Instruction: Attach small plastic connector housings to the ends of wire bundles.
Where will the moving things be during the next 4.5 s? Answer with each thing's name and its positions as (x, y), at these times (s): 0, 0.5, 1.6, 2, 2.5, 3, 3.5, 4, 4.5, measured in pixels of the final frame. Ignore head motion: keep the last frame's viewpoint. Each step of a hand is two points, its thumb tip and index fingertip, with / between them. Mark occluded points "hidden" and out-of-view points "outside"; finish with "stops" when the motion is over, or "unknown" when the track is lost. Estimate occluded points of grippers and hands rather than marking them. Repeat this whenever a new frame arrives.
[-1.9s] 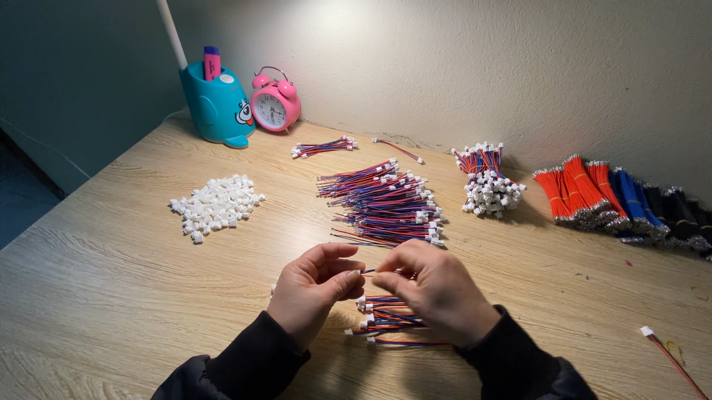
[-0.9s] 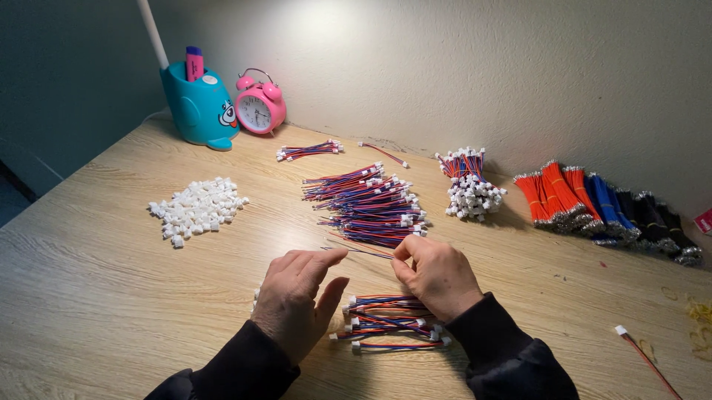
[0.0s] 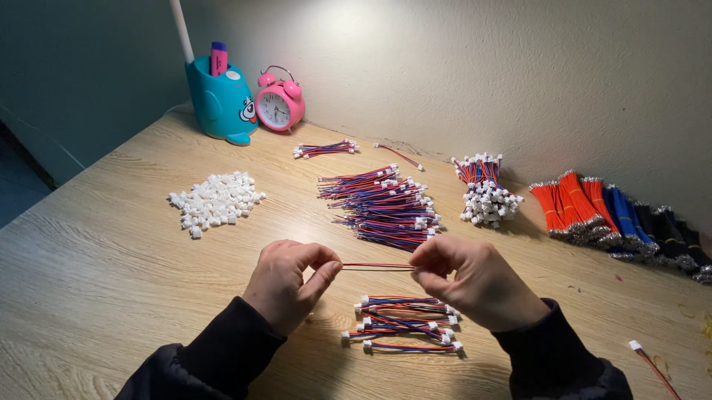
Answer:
red, blue and black wire bundle: (377, 267) (369, 283) (372, 272) (369, 276) (365, 275) (362, 282) stops
left hand: (338, 264)/(336, 272) (358, 280)/(358, 287) (351, 267)/(354, 272) (355, 272)/(357, 276) (342, 261)/(351, 261) (354, 279)/(353, 285) (336, 272)/(336, 267) (315, 324)/(314, 318) (350, 281)/(347, 274)
right hand: (417, 277)/(411, 270) (367, 289)/(362, 281) (380, 277)/(380, 284) (373, 276)/(371, 286) (368, 277)/(370, 287) (364, 286)/(365, 293) (368, 283)/(370, 290) (364, 291)/(367, 301) (367, 289)/(370, 299)

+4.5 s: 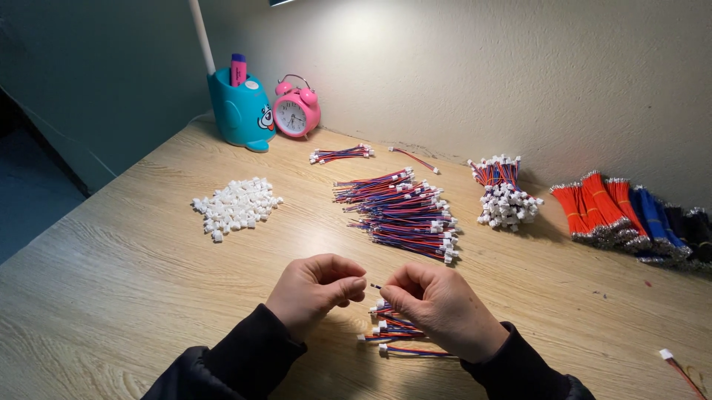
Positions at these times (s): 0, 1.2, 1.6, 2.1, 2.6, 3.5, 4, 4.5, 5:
left hand: (365, 284)/(362, 277) (363, 278)/(360, 262) (366, 283)/(361, 264) (365, 284)/(363, 262) (364, 285)/(362, 263) (367, 287)/(364, 265) (370, 284)/(371, 275) (368, 282)/(371, 274) (372, 283)/(371, 287)

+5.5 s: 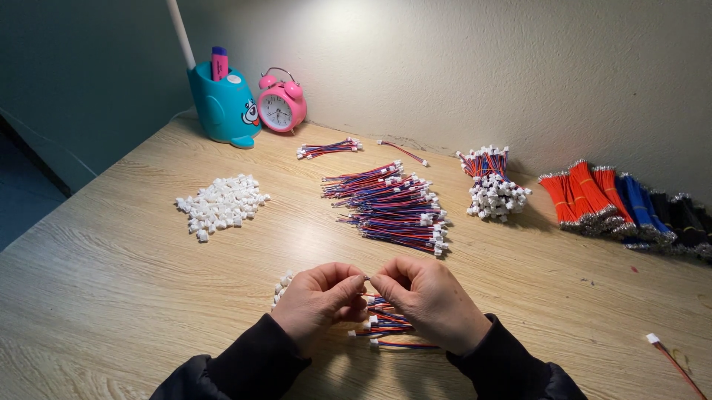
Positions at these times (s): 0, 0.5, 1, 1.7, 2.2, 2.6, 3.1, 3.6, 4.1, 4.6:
left hand: (361, 278)/(363, 282) (352, 274)/(358, 269) (355, 277)/(359, 272) (358, 278)/(362, 274) (362, 283)/(366, 280) (354, 270)/(357, 268) (356, 272)/(361, 269) stops
right hand: (374, 280)/(378, 294) (376, 281)/(380, 295) (377, 282)/(383, 299) (377, 281)/(383, 298) (372, 285)/(376, 300) (362, 283)/(361, 290) (373, 287)/(381, 291) (375, 290)/(383, 293) (375, 284)/(384, 290) (370, 284)/(378, 293)

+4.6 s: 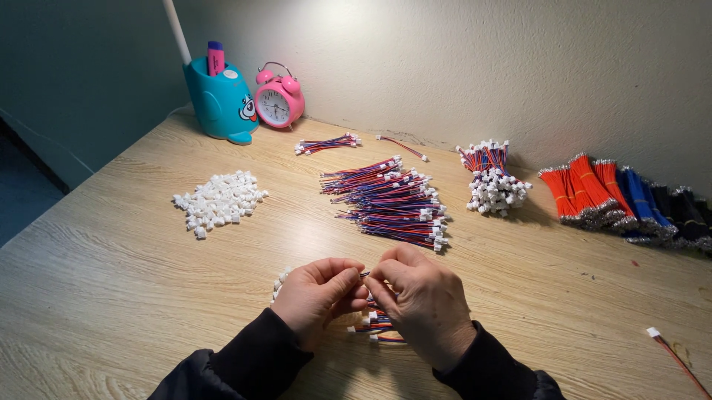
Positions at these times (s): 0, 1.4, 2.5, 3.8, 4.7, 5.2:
red, blue and black wire bundle: (368, 273) (411, 294) (411, 294) hidden hidden hidden
small white connector housing: (360, 274) (371, 296) (371, 296) hidden hidden hidden
red, blue and black wire bundle: hidden (398, 244) (389, 260) (372, 268) (374, 268) (370, 272)
left hand: (358, 271)/(361, 270) (363, 271)/(367, 255) (348, 267)/(350, 278) (356, 266)/(361, 271) stops
right hand: (369, 280)/(377, 289) (427, 253)/(424, 255) (428, 250)/(427, 249) (378, 273)/(384, 286) (383, 272)/(378, 273) (377, 273)/(381, 282)

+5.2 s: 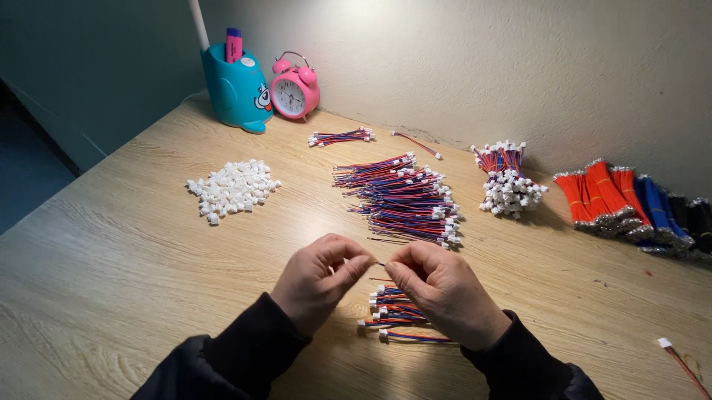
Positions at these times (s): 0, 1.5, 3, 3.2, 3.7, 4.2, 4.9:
left hand: (370, 261)/(370, 266) (365, 265)/(366, 263) (366, 264)/(365, 253) (366, 267)/(370, 256) (363, 266)/(362, 247) stops
right hand: (389, 266)/(393, 276) (393, 273)/(396, 287) (391, 272)/(396, 284) (390, 272)/(394, 285) (390, 275)/(398, 289) stops

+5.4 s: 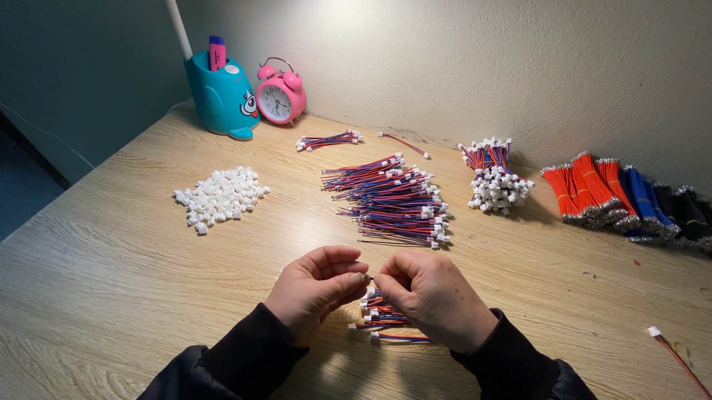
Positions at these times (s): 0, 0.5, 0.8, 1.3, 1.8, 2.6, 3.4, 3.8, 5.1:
red, blue and black wire bundle: (373, 279) (372, 279) (371, 279) (370, 275) (369, 272) (368, 264) (372, 267) (372, 268) (393, 278)
small white connector housing: (365, 278) (366, 276) hidden hidden hidden (357, 260) (357, 265) (356, 266) hidden
left hand: (359, 278)/(356, 256) (360, 278)/(357, 255) (363, 279)/(360, 258) (359, 271)/(356, 252) (360, 269)/(356, 251) (352, 260)/(356, 251) (356, 265)/(356, 251) (355, 265)/(354, 250) (372, 274)/(374, 263)
right hand: (378, 277)/(387, 292) (378, 280)/(384, 292) (376, 277)/(385, 294) (374, 274)/(380, 289) (371, 272)/(378, 287) (368, 279)/(360, 279) (382, 275)/(383, 283) (385, 274)/(386, 283) (398, 265)/(396, 269)

